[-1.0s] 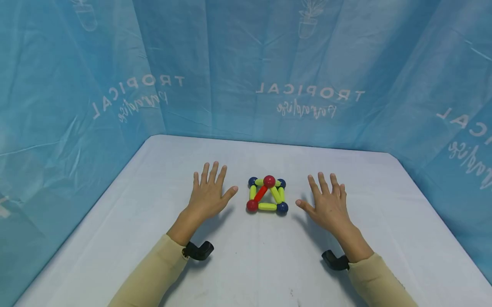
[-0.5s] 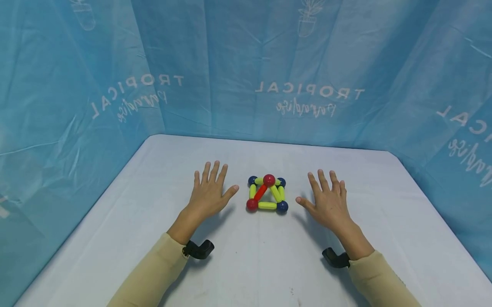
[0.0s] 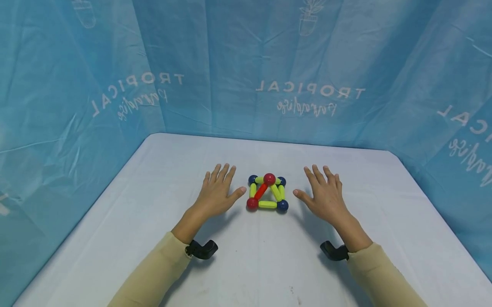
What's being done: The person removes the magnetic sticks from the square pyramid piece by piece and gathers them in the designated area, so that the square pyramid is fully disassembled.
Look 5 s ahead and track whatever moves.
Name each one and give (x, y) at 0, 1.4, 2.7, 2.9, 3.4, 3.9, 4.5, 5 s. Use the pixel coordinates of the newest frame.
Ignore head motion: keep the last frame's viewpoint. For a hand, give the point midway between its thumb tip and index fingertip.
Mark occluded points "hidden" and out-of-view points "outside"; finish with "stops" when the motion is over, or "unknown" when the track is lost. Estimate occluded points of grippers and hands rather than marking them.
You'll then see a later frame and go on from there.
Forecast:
magnetic stick-and-ball structure: (268, 194) (268, 194) (268, 194) (270, 197) (270, 199) (270, 199) (272, 200) (272, 203)
yellow-green magnetic stick: (260, 180) (260, 180) (260, 181) (261, 183) (261, 185) (262, 185) (262, 187) (262, 190)
red magnetic stick: (261, 191) (262, 190) (262, 190) (263, 193) (263, 196) (258, 198) (261, 205) (263, 208)
left hand: (235, 178) (254, 188) (258, 191) (259, 194) (260, 196) (254, 197) (257, 205) (250, 193)
right hand: (294, 180) (267, 177) (262, 179) (263, 182) (264, 184) (265, 182) (267, 185) (266, 187)

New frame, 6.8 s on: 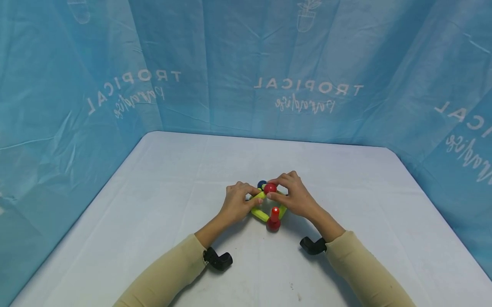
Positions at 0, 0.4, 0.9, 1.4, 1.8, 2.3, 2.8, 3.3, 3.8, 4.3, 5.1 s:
magnetic stick-and-ball structure: (268, 206) (268, 204) (270, 207) (271, 208) (271, 209) (271, 209) (270, 210) (270, 211) (253, 208) (246, 206) (239, 205)
red magnetic ball: (271, 189) (273, 186) (275, 177) (274, 176) (273, 177) (272, 178) (272, 178) (286, 174) (293, 184) (292, 196) (286, 197)
yellow-green magnetic stick: hidden (265, 185) (265, 184) (265, 184) (264, 185) (263, 185) (263, 186) (256, 186) (239, 183) (233, 180) (226, 179)
yellow-green magnetic stick: (259, 196) (251, 196) (252, 207) (255, 210) (254, 211) (254, 212) (254, 213) (254, 214) (236, 211) (225, 207) (218, 206)
red magnetic stick: (275, 215) (277, 213) (287, 214) (290, 214) (290, 215) (290, 216) (290, 216) (290, 215) (272, 212) (260, 213) (252, 212)
left hand: (256, 196) (248, 194) (249, 206) (245, 194) (257, 183) (261, 186) (261, 186) (253, 184) (236, 181) (230, 179) (223, 174)
right hand: (262, 190) (265, 186) (268, 175) (269, 174) (267, 175) (265, 177) (264, 178) (278, 173) (284, 184) (284, 195) (277, 196)

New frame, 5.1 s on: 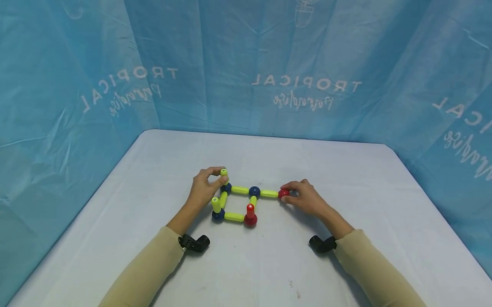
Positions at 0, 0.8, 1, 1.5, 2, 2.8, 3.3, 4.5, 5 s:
magnetic stick-and-ball structure: (238, 204) (231, 209) (231, 209) (226, 208) stops
red magnetic ball: (284, 195) (277, 196) (277, 196) (273, 196) (272, 196) (288, 180) (288, 160) stops
yellow-green magnetic stick: (224, 177) (216, 179) (216, 178) (213, 178) (212, 178) (210, 179) (210, 178) (208, 175) (210, 178)
yellow-green magnetic stick: (216, 205) (205, 204) (205, 204) (202, 205) (202, 206) (200, 206) (200, 206) hidden (200, 207)
red magnetic stick: (251, 211) (241, 213) (241, 212) (237, 212) stops
left hand: (221, 172) (257, 173) (256, 182) (253, 193) (252, 194) (250, 194) (250, 194) (241, 171) (212, 172)
right hand: (276, 194) (268, 195) (268, 195) (264, 194) (264, 195) (282, 180) (282, 160) (260, 172) (231, 186)

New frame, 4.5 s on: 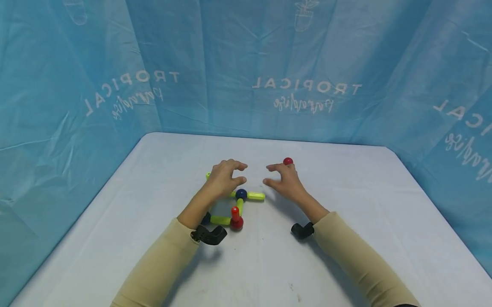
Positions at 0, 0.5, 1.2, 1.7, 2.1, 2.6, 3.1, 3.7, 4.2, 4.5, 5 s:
magnetic stick-and-ball structure: (226, 209) (226, 209) (231, 210) (261, 216) (273, 218) (275, 219) (281, 222) (291, 226) stops
yellow-green magnetic stick: (208, 177) (211, 180) (217, 183) (245, 189) (257, 191) (257, 191) (251, 199) (259, 204) (260, 204) (243, 193) (248, 172)
yellow-green magnetic stick: hidden (201, 209) (210, 212) (242, 219) (256, 222) (258, 223) (265, 225) (275, 230) stops
red magnetic stick: (235, 213) (235, 213) (245, 216) (280, 223) (293, 226) (296, 227) (304, 230) (314, 235) stops
left hand: (241, 173) (212, 174) (216, 181) (244, 187) (257, 189) (255, 191) (247, 199) (255, 204) (255, 204) (239, 193) (242, 171)
right hand: (260, 174) (232, 188) (234, 195) (261, 201) (270, 203) (270, 205) (276, 207) (270, 204) stops

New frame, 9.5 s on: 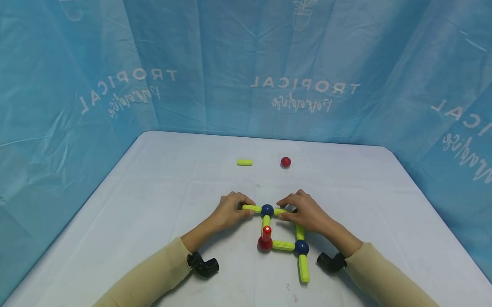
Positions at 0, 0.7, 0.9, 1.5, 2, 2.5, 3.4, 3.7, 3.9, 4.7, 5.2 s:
magnetic stick-and-ball structure: (284, 229) (284, 230) (284, 229) (285, 230) (285, 230) (284, 228) (285, 227) (275, 229) (268, 227) (276, 226) (283, 227)
yellow-green magnetic stick: (251, 208) (252, 209) (246, 205) (241, 171) (245, 166) stops
red magnetic stick: (267, 234) (267, 235) (267, 233) (267, 234) (267, 234) (267, 233) (263, 227) (252, 208) (252, 198) (253, 199) (250, 207)
left hand: (249, 209) (250, 210) (244, 205) (238, 170) (242, 165) (244, 182) (262, 229) (251, 210) (250, 198) (251, 201) (248, 208)
right hand: (272, 211) (261, 209) (262, 209) unknown

